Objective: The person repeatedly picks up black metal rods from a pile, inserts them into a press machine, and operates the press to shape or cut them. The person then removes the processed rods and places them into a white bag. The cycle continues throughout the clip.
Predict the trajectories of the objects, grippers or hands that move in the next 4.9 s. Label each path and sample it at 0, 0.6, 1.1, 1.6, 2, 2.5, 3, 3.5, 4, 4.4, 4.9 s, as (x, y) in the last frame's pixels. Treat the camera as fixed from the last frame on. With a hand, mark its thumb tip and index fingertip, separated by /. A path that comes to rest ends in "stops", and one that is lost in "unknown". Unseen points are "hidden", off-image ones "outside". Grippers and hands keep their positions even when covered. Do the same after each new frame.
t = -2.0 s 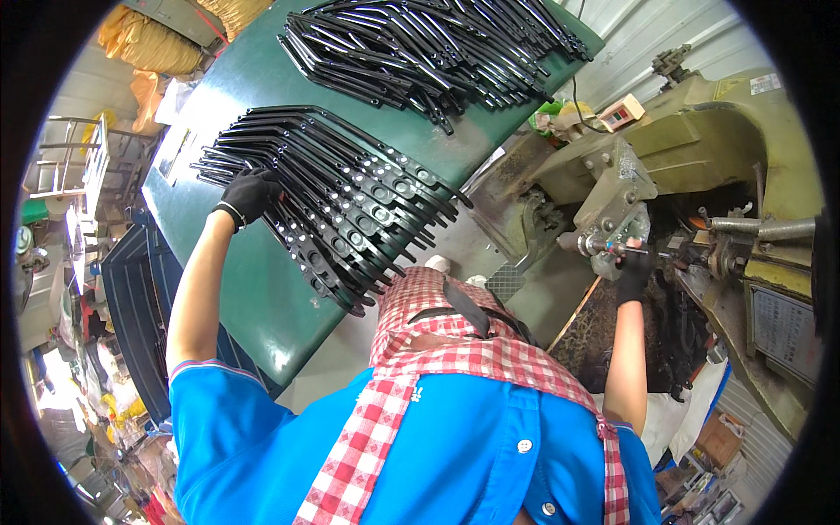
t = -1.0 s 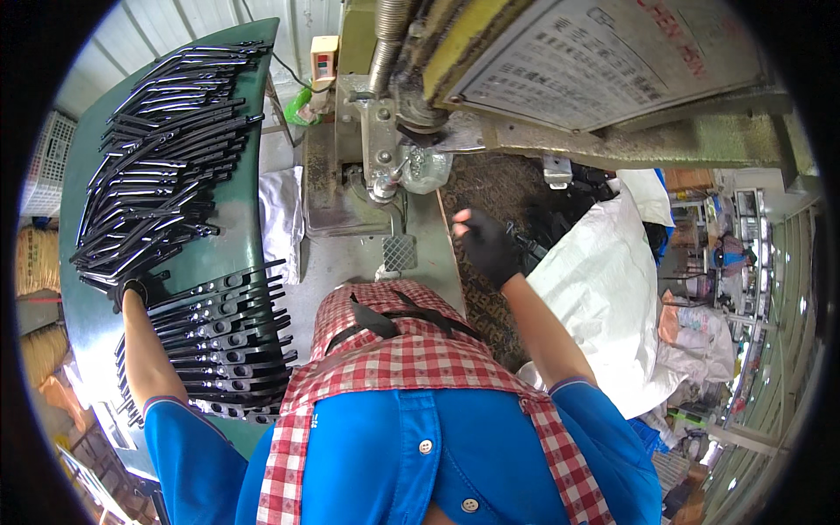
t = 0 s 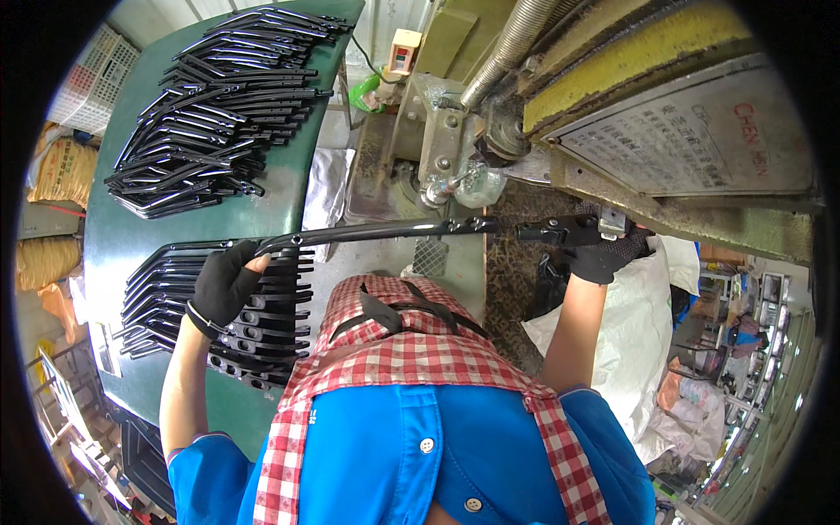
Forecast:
bent black metal rod: (322, 236) (346, 253) (324, 225) (327, 223) (327, 175) (324, 146) (308, 126) (328, 135) (299, 169) (178, 304) (181, 328)
black plastic hinge bracket: (568, 232) (565, 241) (527, 252) (512, 247) (514, 202) (509, 193) (493, 184) (504, 203) (517, 180) (271, 298) (265, 331)
left hand: (266, 257)/(259, 258) (310, 270)/(306, 274) (274, 236)/(252, 235) (287, 228)/(266, 234) (275, 185)/(259, 189) (274, 151)/(250, 158) (330, 146)/(329, 119) (356, 152)/(359, 136) (370, 182)/(384, 164) (194, 307)/(197, 299) (179, 315)/(173, 316)
right hand: (643, 218)/(634, 201) (650, 231)/(640, 206) (523, 264)/(535, 226) (497, 263)/(512, 249) (497, 217)/(509, 197) (489, 212)/(491, 185) (484, 207)/(501, 188) (457, 253)/(459, 243) (469, 174)/(474, 171) (474, 173)/(482, 173) (496, 159)/(494, 154)

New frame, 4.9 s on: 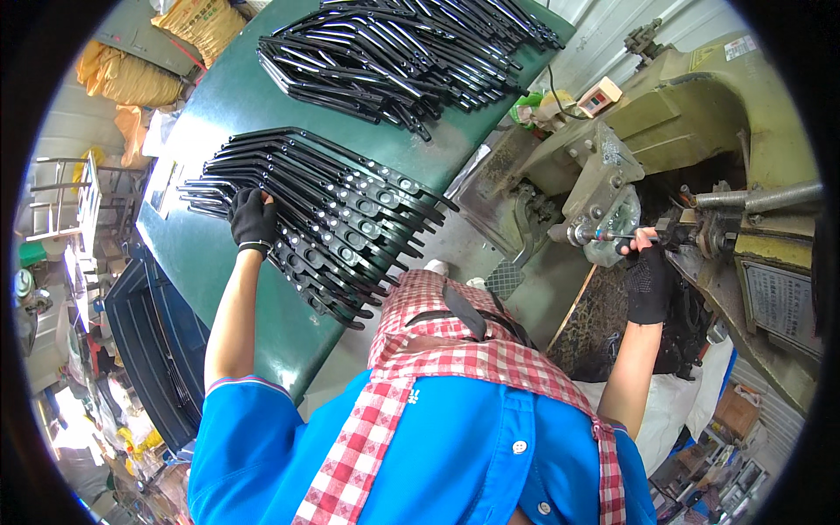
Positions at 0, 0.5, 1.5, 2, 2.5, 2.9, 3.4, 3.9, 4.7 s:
bent black metal rod: hidden hidden (524, 206) (524, 221) (531, 202) (541, 170) (545, 164) (546, 148) (539, 137)
black plastic hinge bracket: hidden hidden (660, 332) (641, 318) (643, 290) (642, 264) stops
left hand: (269, 197)/(261, 194) (337, 94)/(343, 77) (550, 246)/(563, 226) (563, 270)/(568, 251) (565, 240)/(570, 221) (581, 216)/(570, 191) (591, 212)/(568, 188) (593, 206)/(576, 179) (527, 130)/(489, 114)
right hand: (641, 234)/(640, 230) (586, 281)/(590, 274) (696, 353)/(686, 352) (693, 326)/(680, 340) (677, 284)/(666, 286) (657, 267)/(649, 269) (659, 265)/(651, 268) (654, 255)/(645, 265) (653, 258)/(637, 265)

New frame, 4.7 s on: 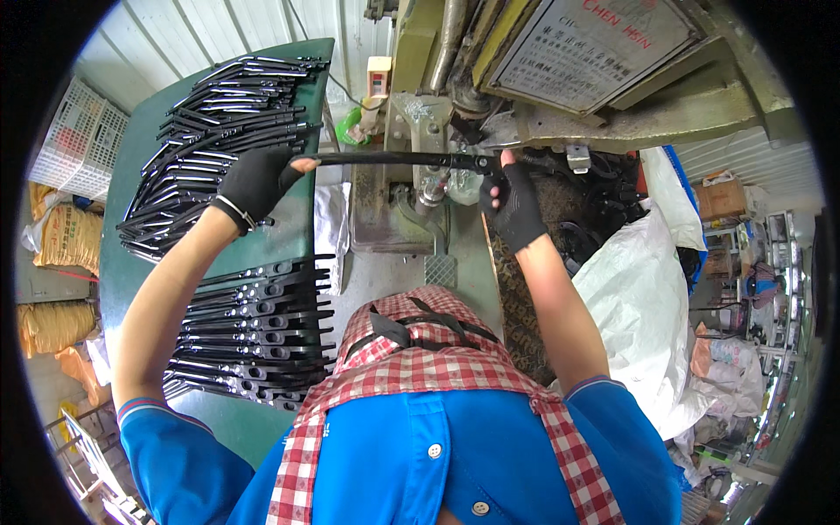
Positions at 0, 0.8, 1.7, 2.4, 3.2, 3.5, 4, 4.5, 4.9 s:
bent black metal rod: (331, 157) (334, 158) (322, 176) (208, 306) (194, 320) hidden hidden hidden hidden
black plastic hinge bracket: (495, 168) (493, 176) (491, 180) (319, 283) (287, 306) hidden hidden hidden hidden
bent black metal rod: hidden hidden hidden hidden hidden hidden hidden (214, 233) (339, 248)
left hand: (314, 162)/(287, 173) (316, 159)/(292, 172) (359, 184)/(350, 172) (243, 300)/(251, 287) (190, 314)/(185, 309) (194, 243)/(187, 243) (172, 247)/(176, 249) (200, 274)/(193, 263) (293, 272)/(279, 279)
right hand: (503, 157)/(496, 175) (478, 195)/(495, 180) (457, 227)/(458, 218) (460, 182)/(467, 180) (478, 155)/(477, 158) (464, 158)/(459, 158) (458, 172)/(462, 166) (586, 223)/(593, 221) (606, 181)/(597, 178)

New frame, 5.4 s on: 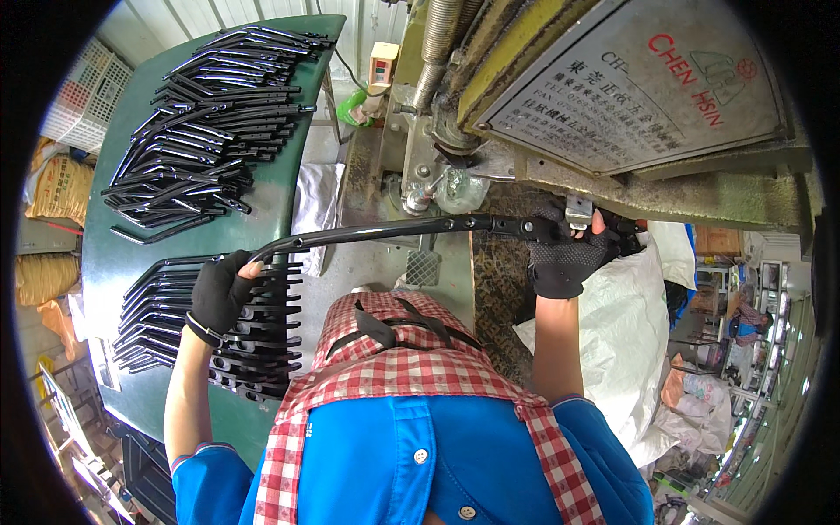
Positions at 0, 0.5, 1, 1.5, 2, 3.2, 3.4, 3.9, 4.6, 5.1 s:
bent black metal rod: (322, 238) (316, 232) (322, 229) (304, 192) (304, 168) (299, 145) (295, 155) (297, 157) (208, 262) (182, 317)
black plastic hinge bracket: (542, 230) (523, 228) (511, 212) (486, 184) (498, 175) (487, 185) (479, 189) (482, 201) (348, 252) (262, 318)
left hand: (258, 263)/(248, 275) (249, 250)/(230, 255) (263, 252)/(249, 266) (242, 216)/(230, 229) (244, 191)/(234, 198) (254, 157)/(236, 162) (263, 171)/(247, 168) (328, 167)/(324, 160) (240, 261)/(246, 245) (182, 308)/(176, 300)
right hand: (595, 212)/(587, 223) (580, 195)/(566, 188) (575, 194)/(558, 184) (564, 148)/(538, 133) (545, 156)/(540, 174) (466, 200)/(490, 182) (465, 206)/(486, 195) (446, 273)/(447, 263) (450, 186)/(458, 180) (456, 183)/(460, 180)

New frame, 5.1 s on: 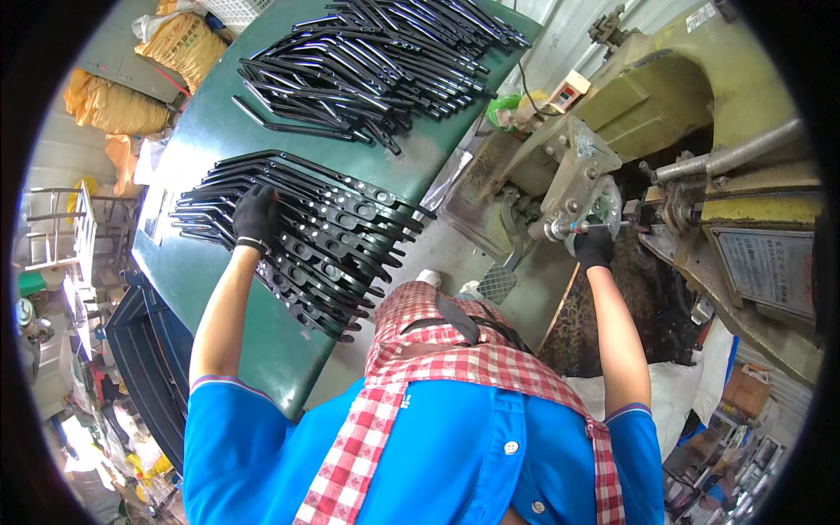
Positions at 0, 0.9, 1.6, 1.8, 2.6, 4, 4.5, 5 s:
bent black metal rod: (302, 129) (352, 142) (472, 169) (508, 200) (508, 228) (518, 144) (518, 136) (502, 134)
black plastic hinge bracket: hidden hidden (655, 325) (636, 303) (618, 285) (632, 253) (623, 255) (609, 248)
left hand: (274, 203)/(272, 192) (351, 149)/(368, 136) (475, 191)/(479, 172) (526, 234)/(515, 216) (528, 258)/(517, 242) (559, 198)/(557, 179) (493, 130)/(465, 111) (514, 163)/(520, 141)
right hand: (578, 227)/(582, 227) (604, 242)/(608, 236) (665, 324)/(669, 312) (685, 318)/(680, 302) (671, 278)/(655, 303) (612, 285)/(636, 282) (599, 269)/(619, 261) (596, 264)/(610, 260)

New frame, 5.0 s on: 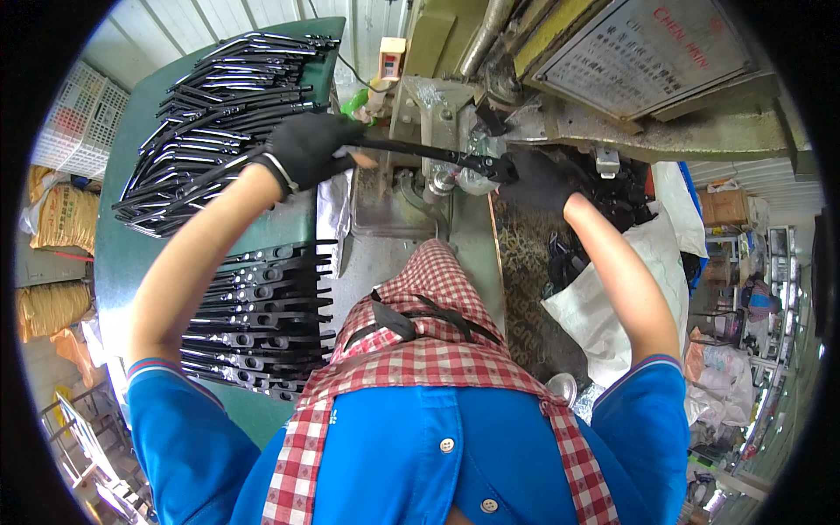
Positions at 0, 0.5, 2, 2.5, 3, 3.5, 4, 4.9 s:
bent black metal rod: (328, 140) (338, 153) (197, 295) hidden hidden hidden hidden hidden
black plastic hinge bracket: (503, 169) (507, 175) (281, 278) hidden hidden hidden hidden hidden
bent black metal rod: hidden hidden hidden (186, 253) (275, 238) (337, 200) stops
black plastic hinge bracket: hidden hidden hidden hidden hidden (555, 180) (540, 191) (522, 208)
left hand: (361, 156)/(357, 134) (381, 168)/(375, 155) (231, 268)/(228, 262) (216, 251)/(212, 246) (305, 242)/(308, 227) (374, 210)/(372, 182) (397, 205)/(392, 195) (318, 205)/(295, 211)
right hand: (499, 191)/(511, 179) (480, 238)/(481, 230) (492, 147)/(490, 150) (469, 166)/(469, 153) (583, 241)/(592, 240) (587, 180)/(580, 173) (573, 184)/(554, 184) (514, 227)/(517, 198)

